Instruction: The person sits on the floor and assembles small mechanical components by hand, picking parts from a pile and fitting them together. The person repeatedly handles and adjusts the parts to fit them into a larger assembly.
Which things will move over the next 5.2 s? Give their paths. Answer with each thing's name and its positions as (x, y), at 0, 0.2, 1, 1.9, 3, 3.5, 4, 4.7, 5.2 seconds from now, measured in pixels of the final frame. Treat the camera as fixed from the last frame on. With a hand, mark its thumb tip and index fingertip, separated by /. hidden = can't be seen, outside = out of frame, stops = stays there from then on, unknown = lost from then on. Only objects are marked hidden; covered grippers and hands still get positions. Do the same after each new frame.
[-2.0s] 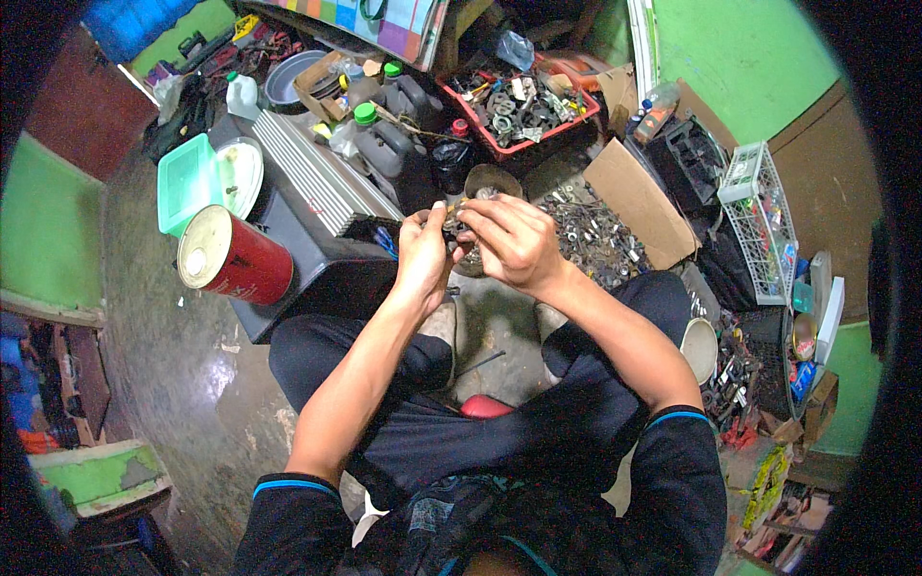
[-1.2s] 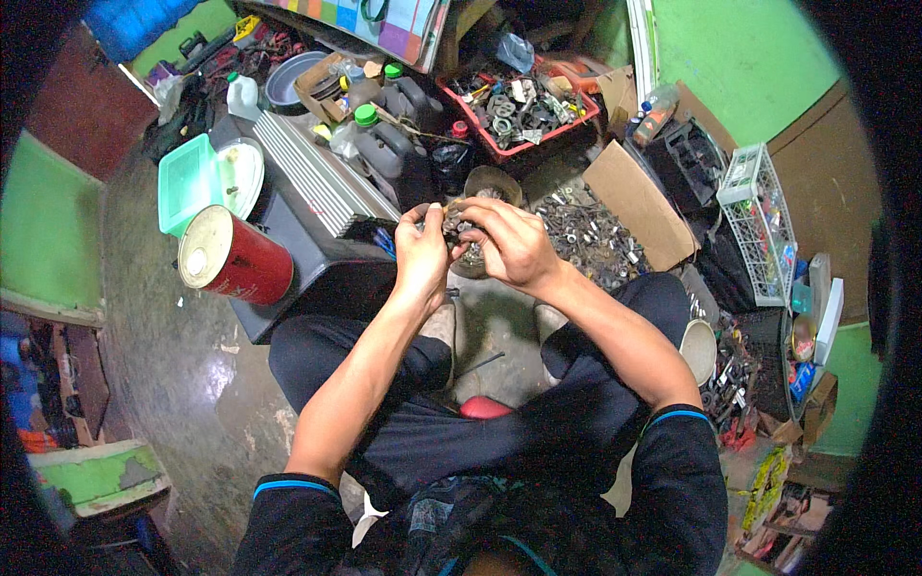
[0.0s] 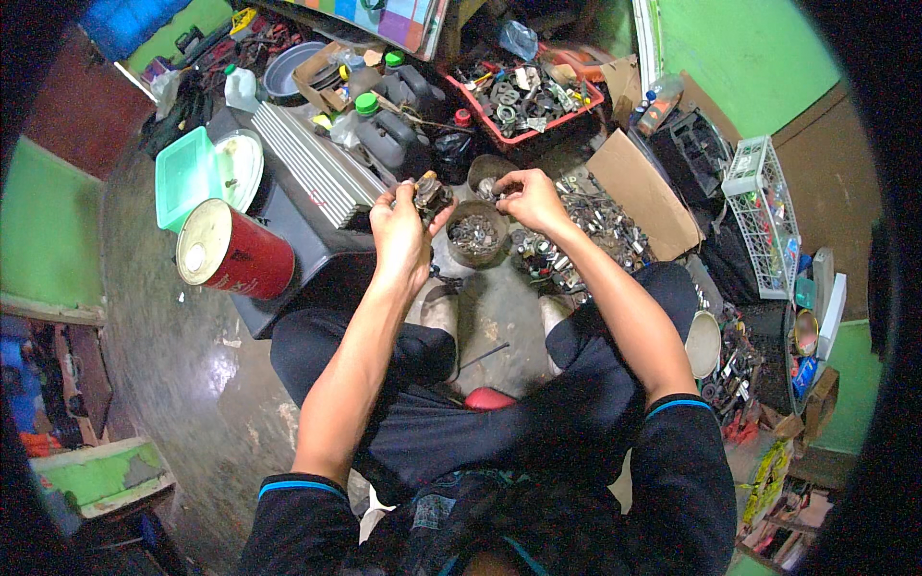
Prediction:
handful of small metal parts with a yellow piece: (429, 199) (429, 199) (451, 218) (454, 222) (446, 209) (444, 209) (450, 212) (453, 211) (444, 203)
small silver nut: hidden hidden hidden hidden hidden hidden hidden (466, 222) (482, 208)
left hand: (405, 179)/(424, 184) (405, 181)/(425, 184) (435, 189)/(448, 181) (442, 194)/(455, 196) (422, 188)/(437, 183) (423, 187)/(436, 183) (432, 192)/(444, 188) (435, 189)/(449, 187) (412, 183)/(432, 180)
right hand: (497, 203)/(495, 193) (501, 200)/(495, 189) (470, 235)/(460, 207) (474, 225)/(473, 208) (471, 224)/(473, 210) (471, 224)/(473, 208) (469, 236)/(464, 211) (486, 241)/(473, 224) (488, 221)/(491, 209)

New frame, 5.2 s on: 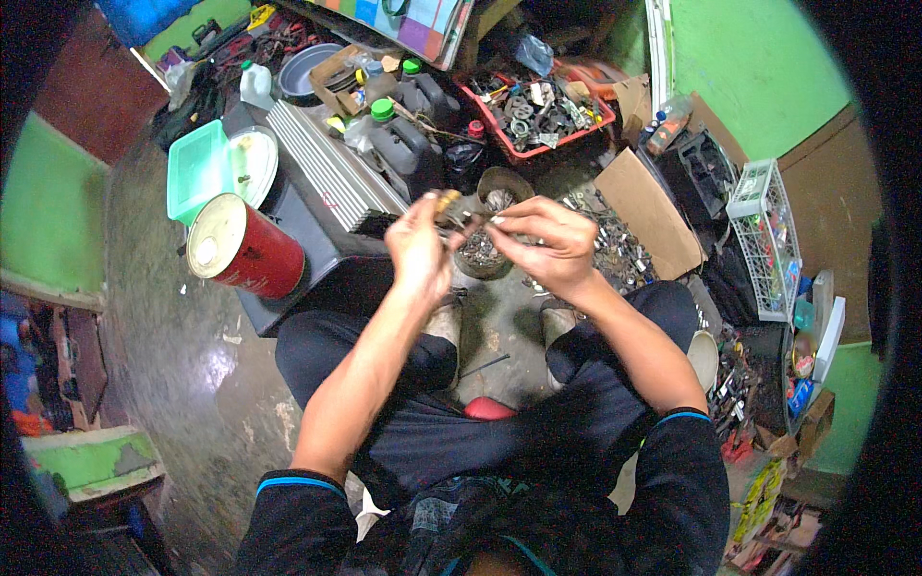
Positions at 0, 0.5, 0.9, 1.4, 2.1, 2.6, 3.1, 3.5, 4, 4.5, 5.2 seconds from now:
handful of small metal parts with a yellow piece: (457, 213) (440, 210) (446, 212) (462, 227) (455, 213) (456, 206) (472, 207) (464, 203) (401, 183) (441, 187) (444, 193)
small silver metal fitting: hidden hidden hidden hidden hidden hidden hidden (494, 205) (529, 194) (503, 209) hidden
left hand: (427, 191)/(446, 189) (420, 190)/(437, 191) (425, 191)/(442, 191) (446, 202)/(460, 201) (435, 195)/(451, 193) (428, 194)/(451, 183) (452, 199)/(470, 192) (450, 196)/(452, 182) (401, 175)/(393, 165) (436, 186)/(426, 168) (434, 194)/(429, 180)
right hand: (500, 234)/(504, 222) (516, 224)/(508, 207) (513, 212)/(508, 196) (488, 243)/(480, 225) (511, 198)/(508, 190) (491, 220)/(494, 199) (487, 239)/(486, 220) (497, 210)/(500, 194) (525, 197)/(528, 183) (499, 216)/(500, 199) (509, 223)/(503, 210)

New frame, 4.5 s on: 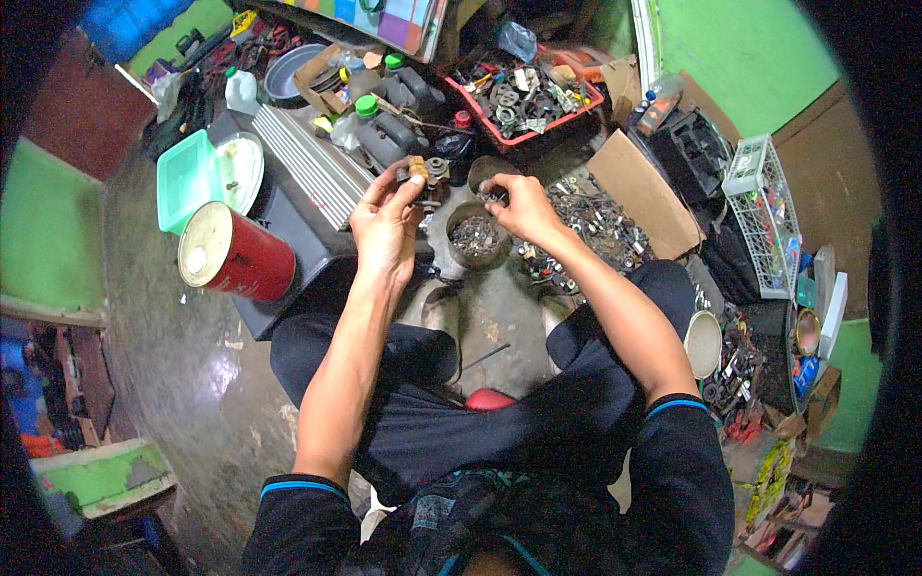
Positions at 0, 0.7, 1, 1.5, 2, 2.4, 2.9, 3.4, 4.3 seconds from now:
handful of small metal parts with a yellow piece: (425, 180) (428, 186) (423, 183) (430, 185) (454, 183) (448, 185) (421, 177) (426, 177) (451, 183)
silver bolt: hidden (427, 212) (415, 203) (421, 204) (459, 208) (468, 217) (505, 210) hidden hidden
left hand: (419, 179)/(409, 162) (418, 188)/(413, 174) (407, 176)/(411, 176) (412, 178)/(417, 176) (440, 191)/(439, 175) (446, 196)/(426, 179) (415, 183)/(404, 173) (420, 183)/(419, 170) (440, 191)/(437, 180)
right hand: (488, 205)/(488, 188) (499, 212)/(493, 199) (517, 220)/(512, 212) (510, 164)/(509, 152) (465, 223)/(475, 194) (470, 222)/(474, 207) (512, 210)/(514, 208) (494, 197)/(489, 185) (465, 214)/(474, 194)

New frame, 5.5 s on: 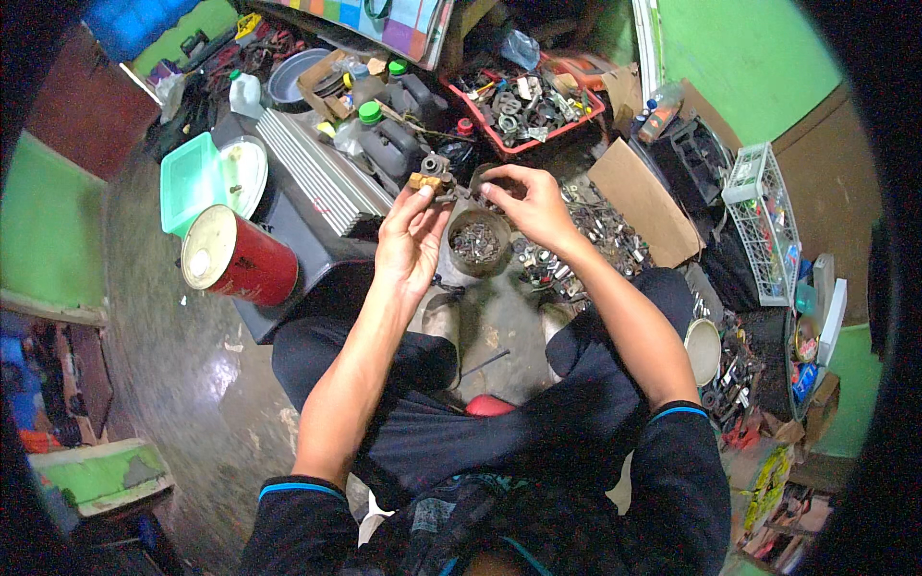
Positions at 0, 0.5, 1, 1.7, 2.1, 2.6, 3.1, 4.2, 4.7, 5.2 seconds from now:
handful of small metal parts with a yellow piece: (434, 181) (454, 187) (467, 198) (424, 180) (428, 182) (445, 186) (460, 195) (408, 175) (415, 177) (429, 187)
small dark metal piece: hidden (477, 197) (493, 201) (514, 185) hidden hidden hidden hidden hidden hidden
left hand: (422, 191)/(424, 177) (445, 200)/(438, 179) (462, 210)/(452, 189) (410, 190)/(415, 174) (413, 188)/(419, 174) (429, 196)/(436, 179) (451, 208)/(444, 185) (389, 184)/(396, 170) (397, 188)/(404, 180) (409, 184)/(430, 173)
right hand: (488, 194)/(485, 181) (482, 203)/(476, 191) (499, 211)/(484, 194) (528, 185)/(523, 173) (527, 161)/(524, 149) (478, 217)/(484, 185) (477, 203)/(482, 180) (525, 172)/(507, 152) (501, 217)/(492, 202) (478, 213)/(479, 184)

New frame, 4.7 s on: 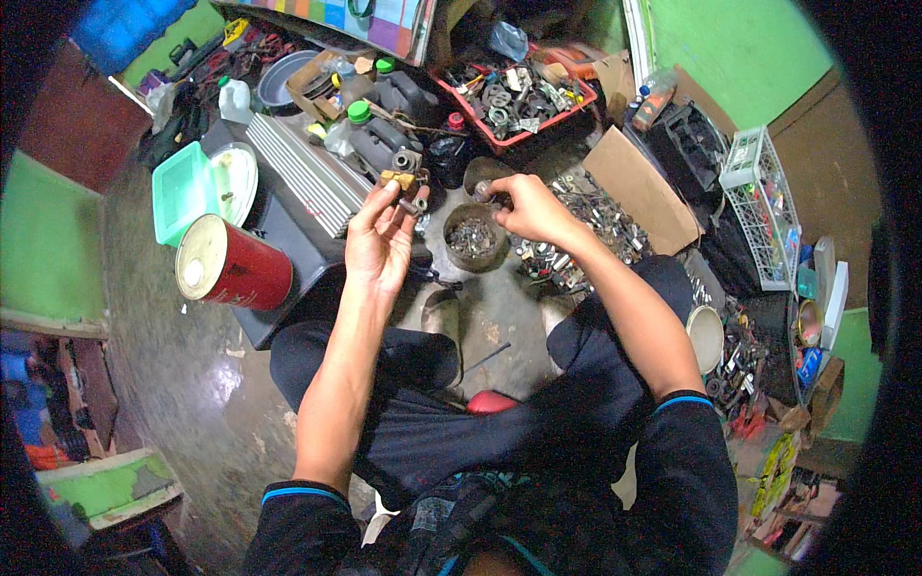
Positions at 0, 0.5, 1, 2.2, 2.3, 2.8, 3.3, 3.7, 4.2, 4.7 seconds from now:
handful of small metal parts with a yellow piece: (405, 176) (419, 184) (450, 195) (455, 198) (455, 198) (359, 178) (410, 185) (415, 187) (439, 196) (454, 204)
left hand: (387, 187)/(394, 179) (399, 182)/(420, 171) (429, 194)/(449, 188) (433, 197)/(443, 185) (430, 201)/(440, 188) (338, 184)/(351, 171) (383, 188)/(404, 181) (391, 190)/(411, 178) (410, 196)/(435, 183) (434, 190)/(463, 193)
right hand: (495, 212)/(485, 196) (470, 209)/(469, 180) (478, 209)/(476, 192) (471, 209)/(465, 206) (474, 207)/(465, 204) (505, 192)/(505, 205) (501, 208)/(499, 197) (496, 201)/(490, 182) (459, 213)/(463, 186) (471, 207)/(478, 195)

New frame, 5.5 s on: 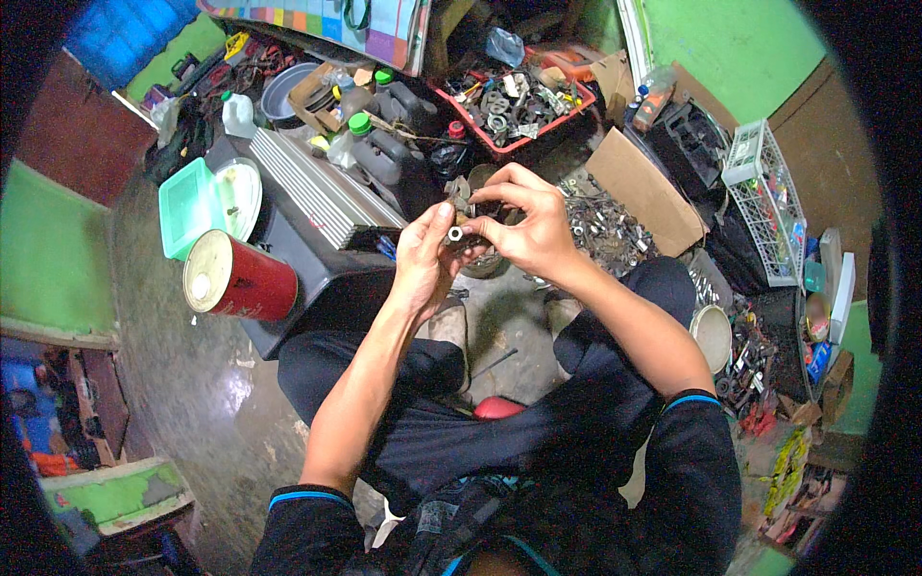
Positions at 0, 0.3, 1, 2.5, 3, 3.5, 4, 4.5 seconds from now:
handful of small metal parts with a yellow piece: (458, 215) (444, 207) (439, 219) (419, 222) (446, 214) (451, 206) (452, 201) (387, 195)
left hand: (444, 205)/(468, 207) (416, 197)/(448, 197) (413, 208)/(454, 197) (399, 203)/(428, 203) (425, 207)/(446, 196) (448, 214)/(446, 193) (450, 211)/(439, 188) (388, 192)/(381, 177)
right hand: (471, 222)/(479, 196) (481, 219)/(492, 204) (495, 192)/(481, 181) (498, 205)/(487, 192) (473, 208)/(474, 192) (460, 216)/(464, 206) (458, 213)/(463, 210) (474, 206)/(482, 209)

